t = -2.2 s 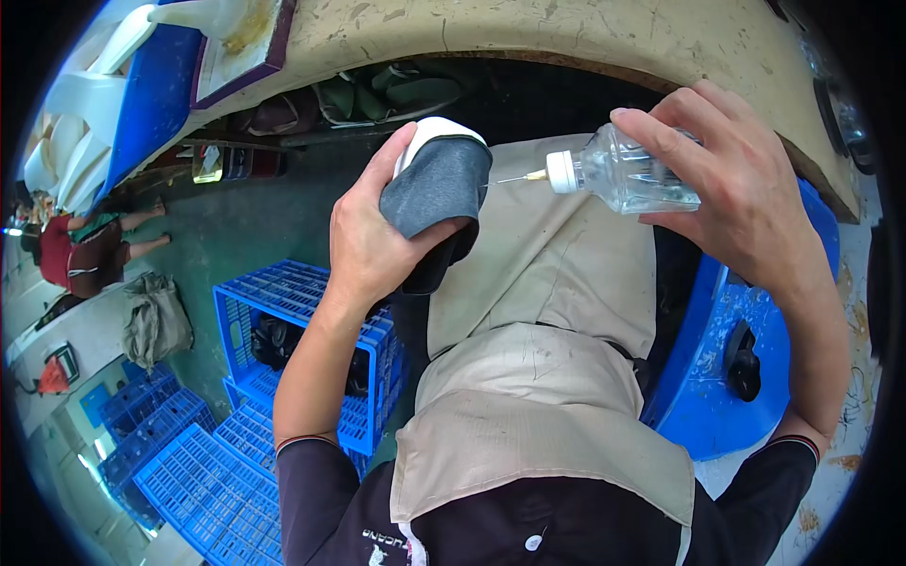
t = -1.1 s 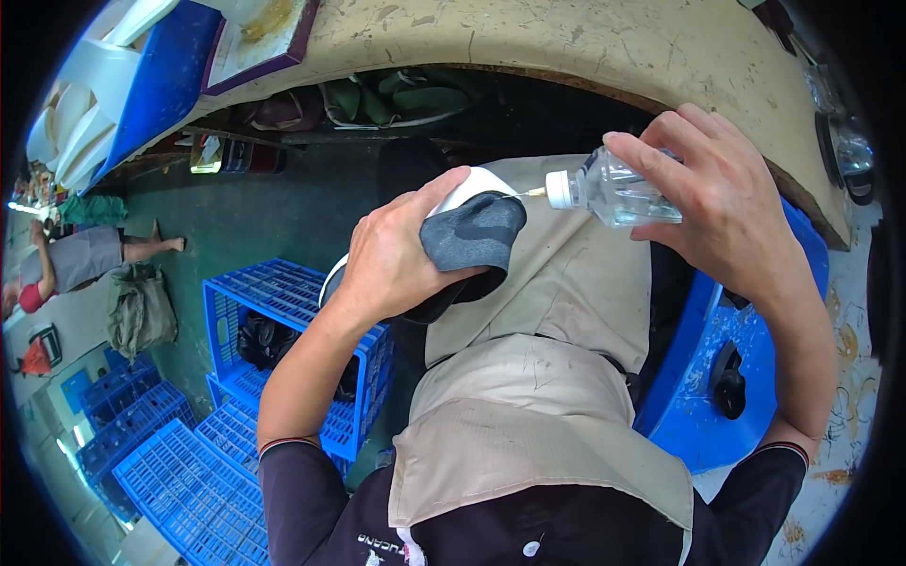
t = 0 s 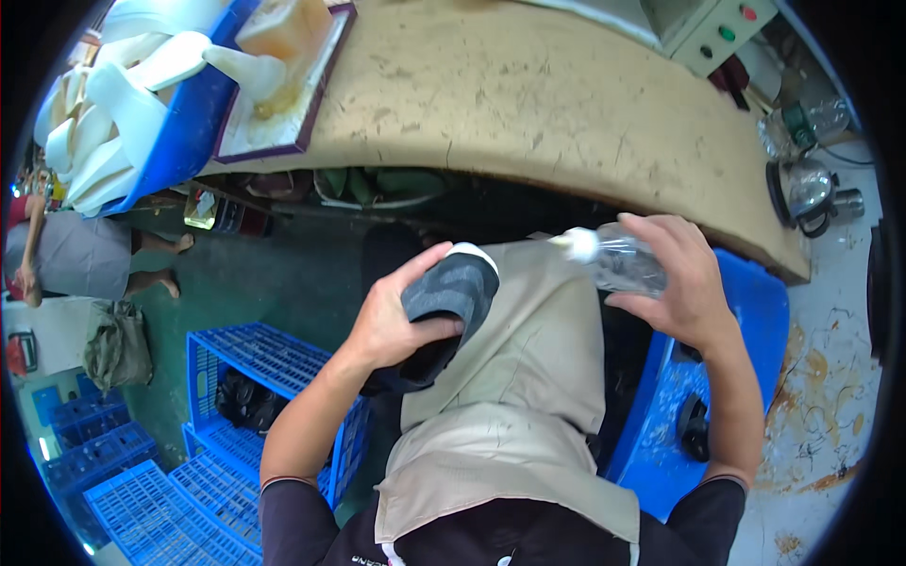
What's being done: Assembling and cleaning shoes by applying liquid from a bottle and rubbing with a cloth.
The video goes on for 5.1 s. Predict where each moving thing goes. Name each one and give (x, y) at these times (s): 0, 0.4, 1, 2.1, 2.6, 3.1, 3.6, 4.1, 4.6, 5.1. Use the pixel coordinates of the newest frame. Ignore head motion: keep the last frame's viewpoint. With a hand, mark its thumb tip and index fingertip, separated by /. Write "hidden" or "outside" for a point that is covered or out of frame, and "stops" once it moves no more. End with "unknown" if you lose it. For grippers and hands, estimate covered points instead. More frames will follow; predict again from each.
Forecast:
black wedge sandal with white sole: (439, 311) (480, 285) (471, 296) (455, 312) (470, 347) (479, 344) (458, 326) (448, 338) (430, 334) (435, 353)
clear plastic bottle with needle tip: (623, 262) (721, 156) stops
left hand: (452, 325)/(449, 250) (491, 284)/(476, 209) (471, 296)/(442, 237) (439, 299)/(436, 275) (459, 355)/(463, 335) (450, 312)/(464, 310) (411, 300)/(426, 268) (439, 351)/(412, 294) (420, 339)/(403, 293) (399, 292)/(406, 316)
right hand: (630, 288)/(628, 220) (734, 153)/(750, 133) (495, 282)/(488, 226) (471, 292)/(468, 268) (491, 380)/(488, 367) (500, 320)/(496, 324) (454, 266)/(461, 278) (402, 256)/(411, 262) (404, 261)/(406, 277) (436, 400)/(425, 311)

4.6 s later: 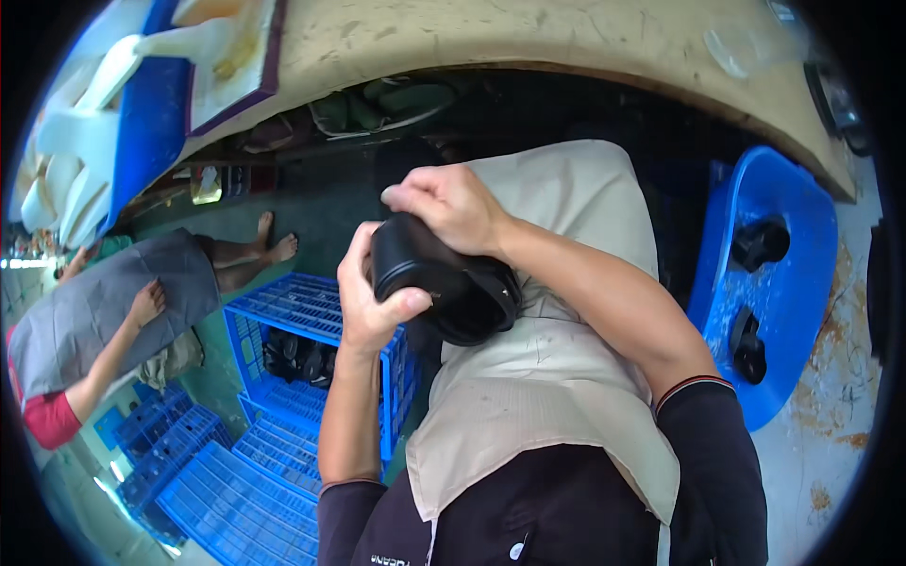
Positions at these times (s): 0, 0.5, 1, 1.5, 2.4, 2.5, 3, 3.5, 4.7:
black wedge sandal with white sole: (442, 279) (448, 306) (417, 295) (430, 341) (404, 275) (398, 285) (412, 284) (420, 293) (471, 269)
left hand: (426, 292)/(401, 235) (392, 238)/(408, 263) (448, 317)/(397, 264) (431, 367)/(405, 268) (380, 251)/(346, 186) (383, 263)/(361, 200) (371, 227)/(354, 207) (372, 225)/(378, 208) (418, 188)/(458, 201)
right hand: (395, 196)/(405, 214) (458, 361)/(427, 256) (431, 339)/(412, 240) (429, 367)/(423, 212) (402, 238)/(383, 166) (392, 229)/(363, 162) (398, 210)/(381, 201) (413, 205)/(397, 199) (441, 173)/(483, 204)

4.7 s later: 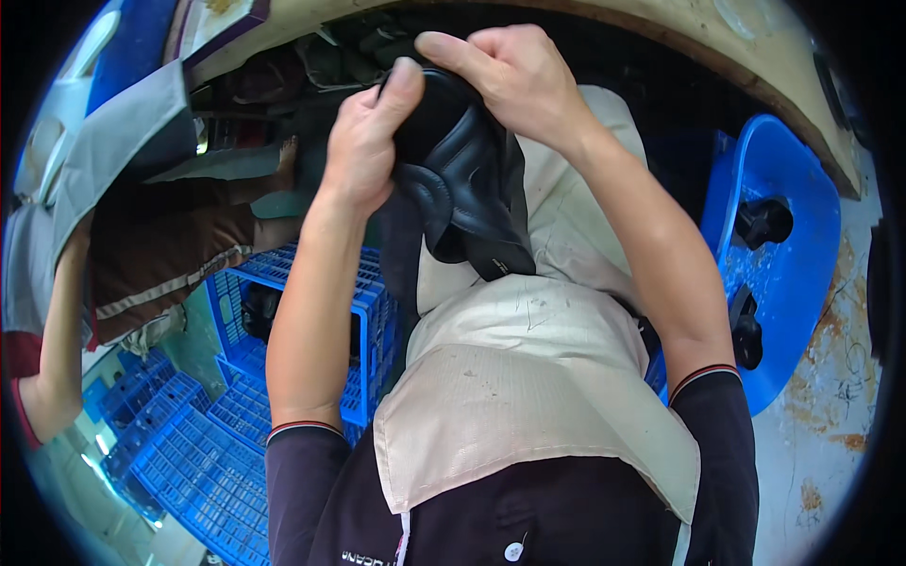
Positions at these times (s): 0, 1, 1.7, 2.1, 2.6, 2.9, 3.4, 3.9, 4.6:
black wedge sandal with white sole: (460, 170) (453, 160) (418, 187) (413, 216) (381, 244) (368, 246) (406, 159) (536, 170) (513, 191)
left hand: (401, 69)/(449, 96) (347, 85)/(426, 94) (325, 106)/(396, 110) (296, 153)/(375, 139) (253, 221)/(316, 197) (247, 234)/(299, 197) (241, 136)/(357, 145) (486, 119)/(491, 107) (492, 86)/(502, 108)
right hand: (429, 50)/(478, 96) (453, 70)/(451, 109) (478, 253)/(515, 243) (488, 260)/(506, 239) (376, 197)/(420, 221) (354, 183)/(405, 215) (416, 79)/(427, 95) (552, 143)/(527, 109) (498, 131)/(493, 137)

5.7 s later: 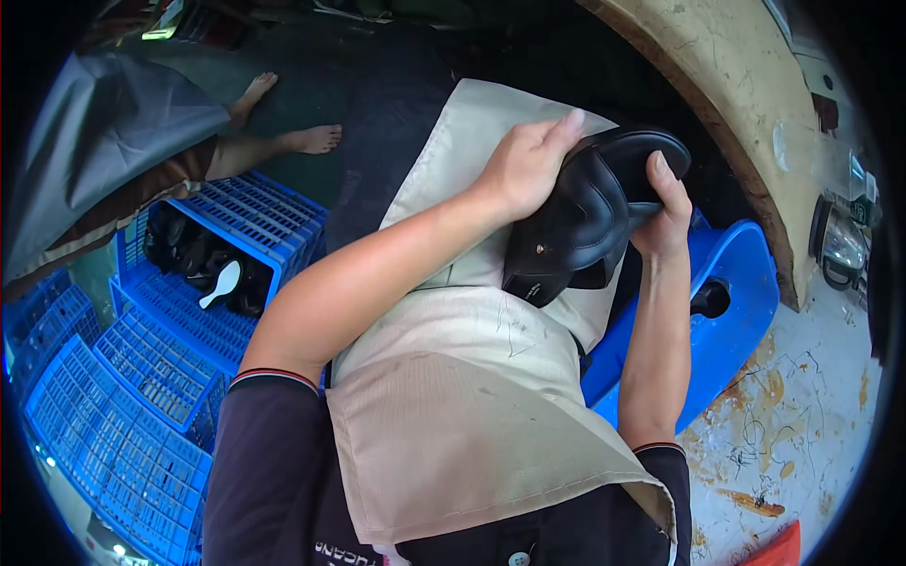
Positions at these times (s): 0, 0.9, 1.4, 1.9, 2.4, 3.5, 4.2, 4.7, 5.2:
black wedge sandal with white sole: (587, 212) (602, 225) (615, 229) (661, 217) (716, 273) (677, 208) (673, 206) (662, 151) (534, 138)
left hand: (578, 120)/(582, 142) (575, 173)/(537, 206) (585, 174)/(557, 198) (635, 129)/(629, 154) (746, 155)/(723, 181) (699, 48)/(686, 85) (681, 33)/(664, 55) (619, 18)/(626, 61) (472, 35)/(521, 58)
right hand: (656, 148)/(618, 133) (689, 195)/(640, 165) (705, 197)/(640, 159) (712, 196)/(665, 169) (744, 216)/(712, 186) (691, 127)/(660, 144) (699, 150)/(680, 160) (695, 123)/(676, 103) (586, 160)/(549, 140)

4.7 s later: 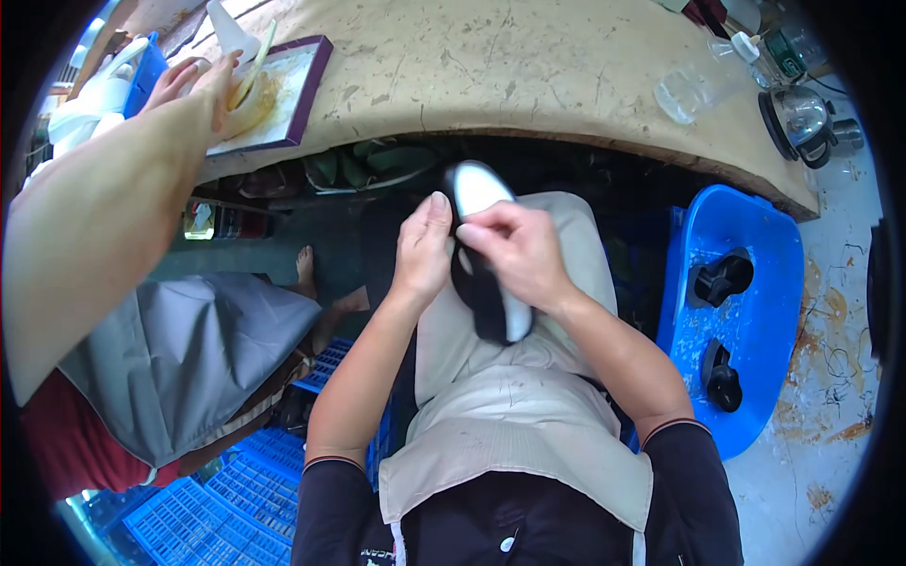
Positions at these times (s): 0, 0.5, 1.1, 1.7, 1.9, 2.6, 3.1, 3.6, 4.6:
black wedge sandal with white sole: (488, 255) (449, 274) (469, 264) (437, 278) (459, 274) (496, 280) (490, 271) (476, 277) (486, 300)
left hand: (425, 198)/(457, 206) (383, 239)/(422, 228) (449, 272)/(442, 241) (366, 238)/(408, 222) (402, 236)/(430, 233) (498, 245)/(476, 248) (490, 238)/(470, 236) (417, 236)/(459, 237) (443, 277)/(475, 291)
right hand: (482, 234)/(473, 226) (481, 272)/(468, 264) (488, 297)/(486, 263) (478, 316)/(480, 270) (499, 266)/(501, 234) (537, 265)/(550, 275) (528, 280)/(546, 290) (468, 226)/(472, 250) (495, 294)/(465, 280)

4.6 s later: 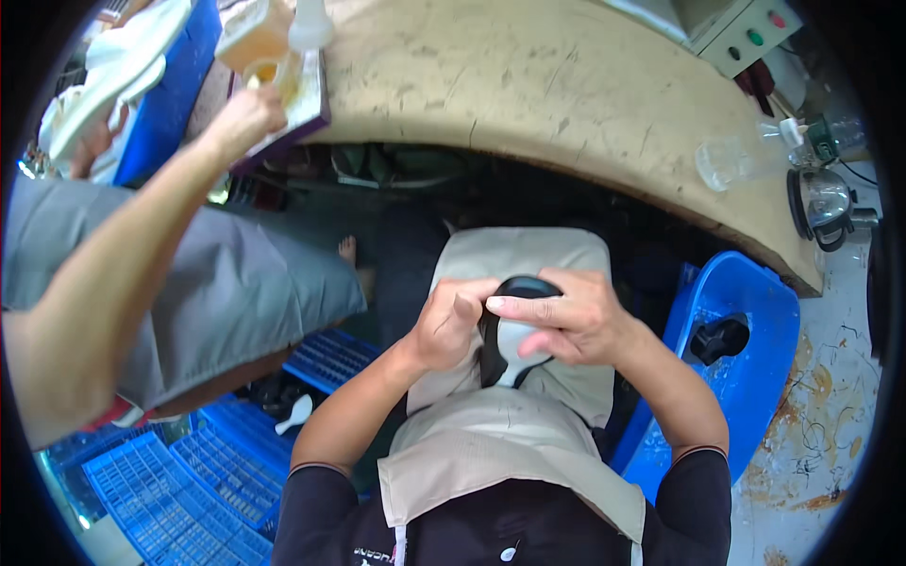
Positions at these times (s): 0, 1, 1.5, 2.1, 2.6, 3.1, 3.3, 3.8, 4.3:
black wedge sandal with white sole: (518, 328) (510, 286) (470, 292) (458, 295) (454, 299) (437, 308) (451, 309) (466, 295) (502, 288)
left hand: (485, 300)/(504, 317) (447, 233)/(460, 199) (450, 255)/(467, 223) (437, 264)/(437, 221) (441, 286)/(426, 232) (379, 252)/(405, 240) (398, 248)/(423, 238) (425, 216)/(452, 226) (458, 210)/(500, 214)
right hand: (527, 324)/(504, 306) (519, 229)/(497, 218) (473, 248)/(449, 227) (462, 252)/(452, 218) (453, 285)/(454, 240) (452, 344)/(444, 276) (458, 319)/(448, 279) (464, 305)/(468, 285) (500, 290)/(506, 271)

